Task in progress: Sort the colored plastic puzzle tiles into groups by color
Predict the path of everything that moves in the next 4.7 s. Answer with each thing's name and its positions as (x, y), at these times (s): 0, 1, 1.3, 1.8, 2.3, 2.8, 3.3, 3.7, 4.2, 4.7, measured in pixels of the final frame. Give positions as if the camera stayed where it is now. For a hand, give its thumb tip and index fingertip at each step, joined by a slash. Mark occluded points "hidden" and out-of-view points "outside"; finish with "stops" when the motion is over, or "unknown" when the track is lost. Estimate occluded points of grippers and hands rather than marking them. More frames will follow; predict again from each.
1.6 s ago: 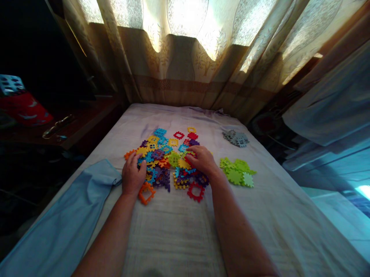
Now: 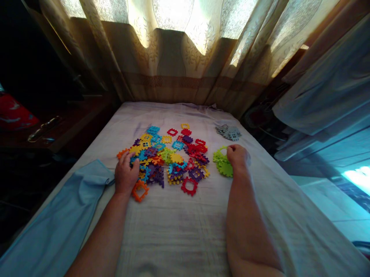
yellow-green solid tile: (176, 157) (177, 153) (177, 152) (230, 149) hidden hidden hidden hidden hidden hidden
lime green window tile: (166, 155) (166, 155) (166, 155) (166, 155) (166, 155) (168, 156) (172, 151) (230, 147) hidden hidden
right hand: (230, 149)/(228, 149) (165, 162)/(164, 150) (172, 153)/(171, 138) (223, 150)/(228, 148) (220, 147)/(219, 143) (165, 162)/(169, 158) (174, 152)/(174, 154) (227, 146)/(229, 143) (219, 142)/(221, 138) (174, 159)/(171, 156)

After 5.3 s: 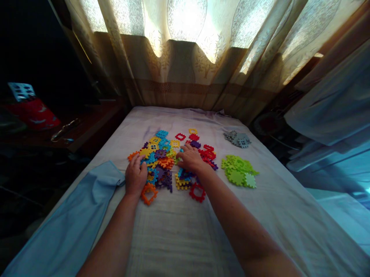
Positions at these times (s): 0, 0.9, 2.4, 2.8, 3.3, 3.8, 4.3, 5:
lime green tile: (179, 158) (236, 159) hidden hidden hidden hidden hidden hidden
lime green frame tile: hidden (171, 152) (172, 155) (178, 159) (228, 153) (231, 160) hidden hidden
lime green tile: hidden hidden hidden hidden hidden (169, 149) (169, 149) (180, 145)
left hand: (143, 163)/(145, 157) (138, 160)/(139, 155) (131, 157)/(138, 156) stops
right hand: (179, 163)/(176, 159) (235, 158)/(239, 158) (175, 156)/(174, 157) (174, 161)/(174, 160) (227, 158)/(227, 158) (237, 161)/(237, 162) (175, 155)/(172, 156) (182, 150)/(181, 150)

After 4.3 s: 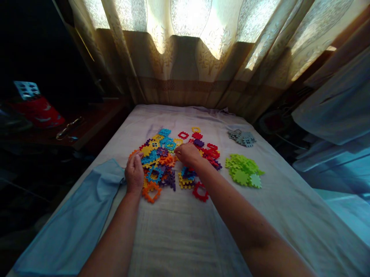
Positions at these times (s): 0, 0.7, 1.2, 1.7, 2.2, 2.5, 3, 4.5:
lime green tile: (171, 147) (183, 143) (239, 161) hidden hidden hidden hidden hidden
pile of lime green tiles: (244, 170) (244, 170) (244, 170) (244, 170) (244, 170) (244, 170) (241, 165) (218, 131)
red frame tile: (201, 192) (201, 192) (201, 192) (201, 192) (201, 192) (197, 194) (185, 196) (185, 196)
left hand: (136, 156)/(142, 154) (136, 157)/(142, 154) (136, 156)/(142, 154) (138, 156)/(143, 154) (146, 157)/(150, 154) stops
right hand: (178, 153)/(175, 154) (185, 148)/(184, 149) (240, 164)/(241, 162) (208, 151)/(212, 147) (190, 150)/(190, 144) (199, 170)/(202, 163) (228, 172)/(247, 157) (199, 132)/(201, 127)

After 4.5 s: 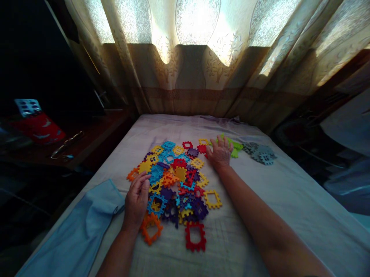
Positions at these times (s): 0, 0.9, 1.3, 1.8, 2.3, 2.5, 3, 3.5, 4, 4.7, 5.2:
pile of mixed-color tiles: (175, 182) (172, 185) (170, 183) (172, 191) (169, 193) (171, 196) (175, 203) (175, 192) (181, 186) (180, 183) (181, 189)
red frame tile: (195, 236) (195, 236) (195, 236) (195, 236) (195, 236) (195, 236) outside hidden hidden hidden hidden
orange frame tile: (151, 229) (151, 229) (151, 229) (151, 229) (151, 229) (151, 229) (151, 229) (151, 229) (166, 222) (162, 244) (162, 244)
left hand: (147, 181)/(150, 178) (146, 181)/(150, 178) (145, 181)/(143, 173) (152, 183)/(151, 174) (149, 181)/(145, 172) (156, 183)/(153, 172) (159, 186)/(159, 174) (161, 190)/(162, 179) (174, 221)/(171, 192) (148, 163)/(138, 159) (173, 212)/(167, 186)
right hand: (208, 147)/(209, 140) (190, 153)/(188, 152) (182, 150)/(184, 146) (180, 151)/(179, 155) (148, 158)/(154, 155) (159, 164)/(161, 164) (197, 270)/(187, 217) (173, 221)/(171, 196) (212, 177)/(208, 173) (193, 171)/(191, 166) (203, 222)/(206, 194)

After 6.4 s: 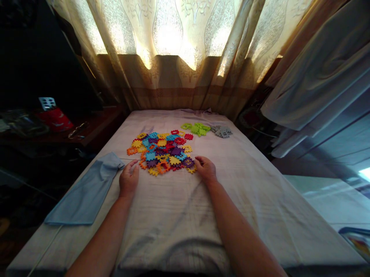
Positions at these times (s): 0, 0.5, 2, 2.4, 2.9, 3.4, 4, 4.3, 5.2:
yellow frame tile: (191, 168) (192, 166) (214, 160) stops
yellow solid tile: (175, 160) (175, 160) (175, 160) (175, 160) (175, 160) (175, 160) (172, 159) (171, 160) (213, 155)
purple window tile: (188, 162) (188, 162) (190, 163) (178, 170) (174, 173) stops
left hand: (137, 166)/(136, 161) (140, 167)/(141, 163) (141, 167)/(143, 164) stops
right hand: (196, 161)/(193, 159) (189, 169)/(189, 159) (189, 167)/(188, 160) (177, 176)/(177, 168) (180, 164)/(179, 160) (176, 166)/(177, 162) (174, 166)/(178, 158) (171, 165)/(176, 161) (212, 158)/(218, 159)

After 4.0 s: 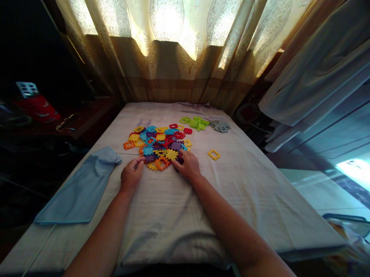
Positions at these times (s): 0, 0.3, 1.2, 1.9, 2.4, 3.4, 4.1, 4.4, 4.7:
yellow solid tile: (171, 155) (170, 155) (212, 150) (210, 151) (210, 151) hidden hidden hidden hidden
yellow window tile: hidden hidden (187, 152) (188, 153) (188, 156) (212, 152) stops
purple solid tile: (176, 145) (176, 145) (176, 145) (176, 145) (176, 145) (176, 145) (179, 148) (185, 151) (185, 151)
right hand: (173, 161)/(178, 153) (171, 161)/(176, 156) (211, 153)/(217, 154) (191, 157)/(187, 152) (190, 160)/(189, 160) (213, 152)/(212, 150) (174, 157)/(176, 151) (182, 156)/(184, 154) (176, 156)/(174, 154)

